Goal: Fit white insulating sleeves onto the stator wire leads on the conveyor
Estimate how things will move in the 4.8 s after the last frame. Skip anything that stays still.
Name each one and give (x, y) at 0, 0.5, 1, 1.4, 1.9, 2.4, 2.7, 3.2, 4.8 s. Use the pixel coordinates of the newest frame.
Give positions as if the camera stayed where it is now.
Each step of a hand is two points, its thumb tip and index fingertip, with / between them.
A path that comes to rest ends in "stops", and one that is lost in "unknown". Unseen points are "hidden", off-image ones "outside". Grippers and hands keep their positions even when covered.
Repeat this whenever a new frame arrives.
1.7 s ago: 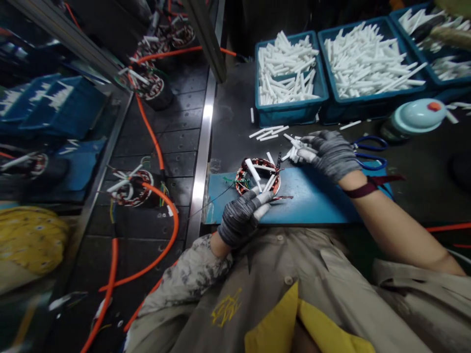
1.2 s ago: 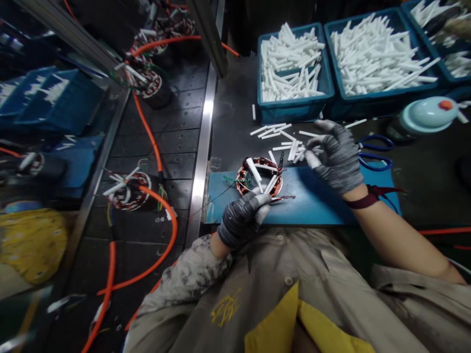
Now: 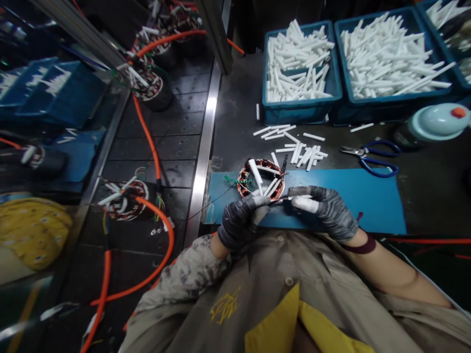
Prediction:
copper-wound stator with orange cable: (261, 180) (261, 179) (260, 185) (262, 189) (260, 190) (262, 188) (263, 185) (266, 189) (259, 203)
white insulating sleeve: (290, 199) (282, 202) (279, 205) (277, 206) (278, 207) (285, 205) (285, 201) (288, 205) (289, 206)
white insulating sleeve: hidden hidden hidden hidden hidden hidden hidden (297, 174) (274, 187)
left hand: (265, 209)/(270, 200) (265, 208)/(271, 200) (263, 208)/(270, 200) (266, 212)/(271, 203) (268, 212)/(272, 203) (266, 210)/(261, 190) (263, 206)/(259, 194) (265, 212)/(262, 196) (272, 209)/(266, 192)
right hand: (290, 202)/(286, 194) (284, 200)/(286, 208) (283, 207)/(284, 208) (277, 202)/(282, 227) (280, 210)/(276, 211) (295, 175)/(292, 176) (309, 162)/(301, 161) (297, 178)/(289, 171) (278, 172)/(288, 175)

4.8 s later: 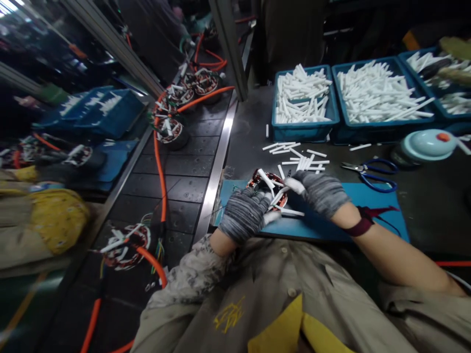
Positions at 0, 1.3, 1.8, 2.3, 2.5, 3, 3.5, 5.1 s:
copper-wound stator with orange cable: (266, 193) (158, 217) stops
copper-wound stator with orange cable: (127, 246) hidden hidden (168, 213) (255, 210) (266, 202) (274, 209) (273, 213)
right hand: (283, 180)/(292, 184) (304, 215)/(297, 210) (305, 215)/(297, 211) (304, 215)/(297, 210) (305, 214)/(298, 210) (271, 194)/(259, 188) (295, 202)/(284, 192) (277, 210)/(275, 210)

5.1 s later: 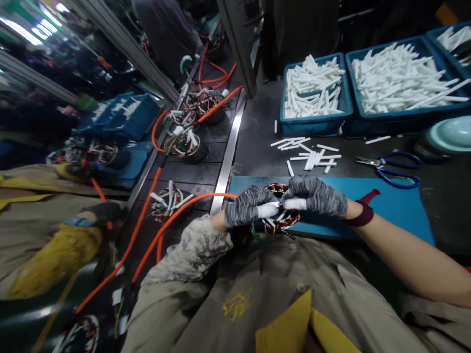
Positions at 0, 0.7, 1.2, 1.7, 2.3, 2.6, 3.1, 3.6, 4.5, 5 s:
copper-wound stator with orange cable: (278, 207) (283, 208) (274, 199) (272, 190) (271, 190) (271, 189) (272, 190) (272, 191) (270, 191) (269, 195)
white insulating sleeve: hidden hidden hidden (322, 180) (289, 188) (294, 184) (297, 182) (298, 181) (297, 182) (297, 187)
white insulating sleeve: hidden hidden hidden hidden hidden hidden (332, 168) (313, 189) (295, 200) (297, 202)
left hand: (279, 209)/(275, 214) (302, 207)/(294, 191) (267, 224)/(272, 197) (287, 215)/(274, 192) (276, 210)/(281, 197) (277, 208)/(283, 193) (279, 206)/(286, 194) (279, 206)/(283, 194) (279, 208)/(284, 198) (277, 219)/(270, 208)
right hand: (284, 205)/(282, 205) (306, 199)/(304, 196) (292, 181)/(289, 176) (320, 180)/(321, 170) (292, 182)/(287, 190) (305, 172)/(293, 169) (332, 172)/(328, 166) (317, 188)/(310, 184) (293, 202)/(284, 199) (314, 190)/(308, 202)

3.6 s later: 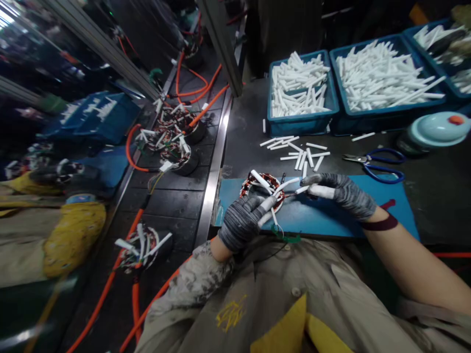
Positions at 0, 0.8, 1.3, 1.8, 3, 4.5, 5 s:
copper-wound stator with orange cable: (262, 195) (260, 195) (256, 199) (173, 210) (98, 292) stops
copper-wound stator with orange cable: hidden hidden hidden hidden (234, 170) (244, 184) (244, 184)
white insulating sleeve: (288, 182) (288, 183) (288, 187) (187, 194) hidden hidden hidden
white insulating sleeve: (304, 189) (286, 203) (289, 203) hidden hidden hidden hidden
left hand: (271, 209)/(275, 197) (271, 211)/(275, 200) (270, 222)/(262, 211) (187, 217)/(176, 213) (250, 181)/(244, 172) unknown
right hand: (308, 189)/(301, 185) (284, 205)/(276, 202) (305, 190)/(300, 202) (306, 201)/(300, 197) (304, 199)/(300, 197) (306, 205)/(300, 203) (251, 204)/(237, 190)

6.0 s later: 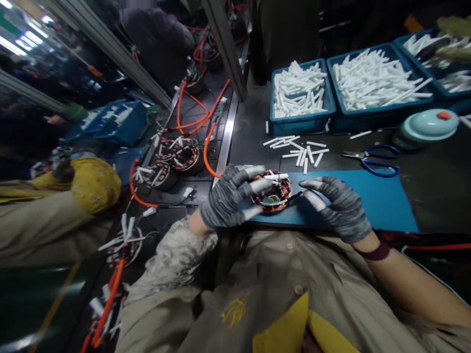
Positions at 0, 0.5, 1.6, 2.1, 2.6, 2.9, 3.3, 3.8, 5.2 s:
left hand: (262, 202)/(269, 181) (233, 204)/(237, 209) (267, 188)/(273, 179) (264, 193)/(267, 194) (275, 191)/(266, 195) (286, 183)/(277, 189) (264, 167)/(262, 167) (234, 204)/(239, 189) (185, 153)/(197, 151)
right hand: (307, 192)/(299, 185) (291, 185)/(292, 177) (284, 185)/(274, 180) (274, 190)/(271, 191) (278, 193)/(275, 188) (292, 190)/(287, 180) (284, 198)/(276, 180) (276, 191)/(271, 182) (280, 201)/(268, 184)

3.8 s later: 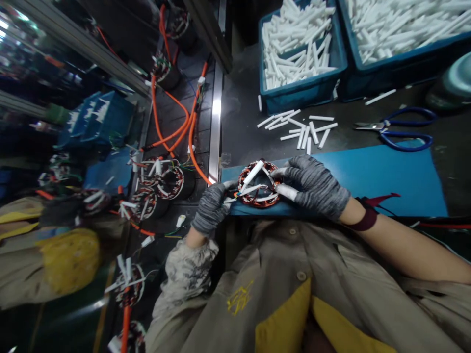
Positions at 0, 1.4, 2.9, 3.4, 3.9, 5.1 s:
copper-wound stator with orange cable: (260, 184) (260, 184) (238, 147) (221, 98) (221, 73) (221, 73)
copper-wound stator with orange cable: (169, 181) (169, 181) (169, 181) (169, 181) (169, 181) (236, 200)
left hand: (232, 201)/(235, 183) (161, 156)/(177, 151) (129, 70)/(137, 77) (172, 33)/(164, 40) (107, 207)/(104, 201) unknown
right hand: (275, 185)/(269, 174) (281, 193)/(266, 176) (246, 166)/(239, 150) (221, 112)/(219, 95) (226, 147)/(216, 137) (281, 194)/(271, 174)

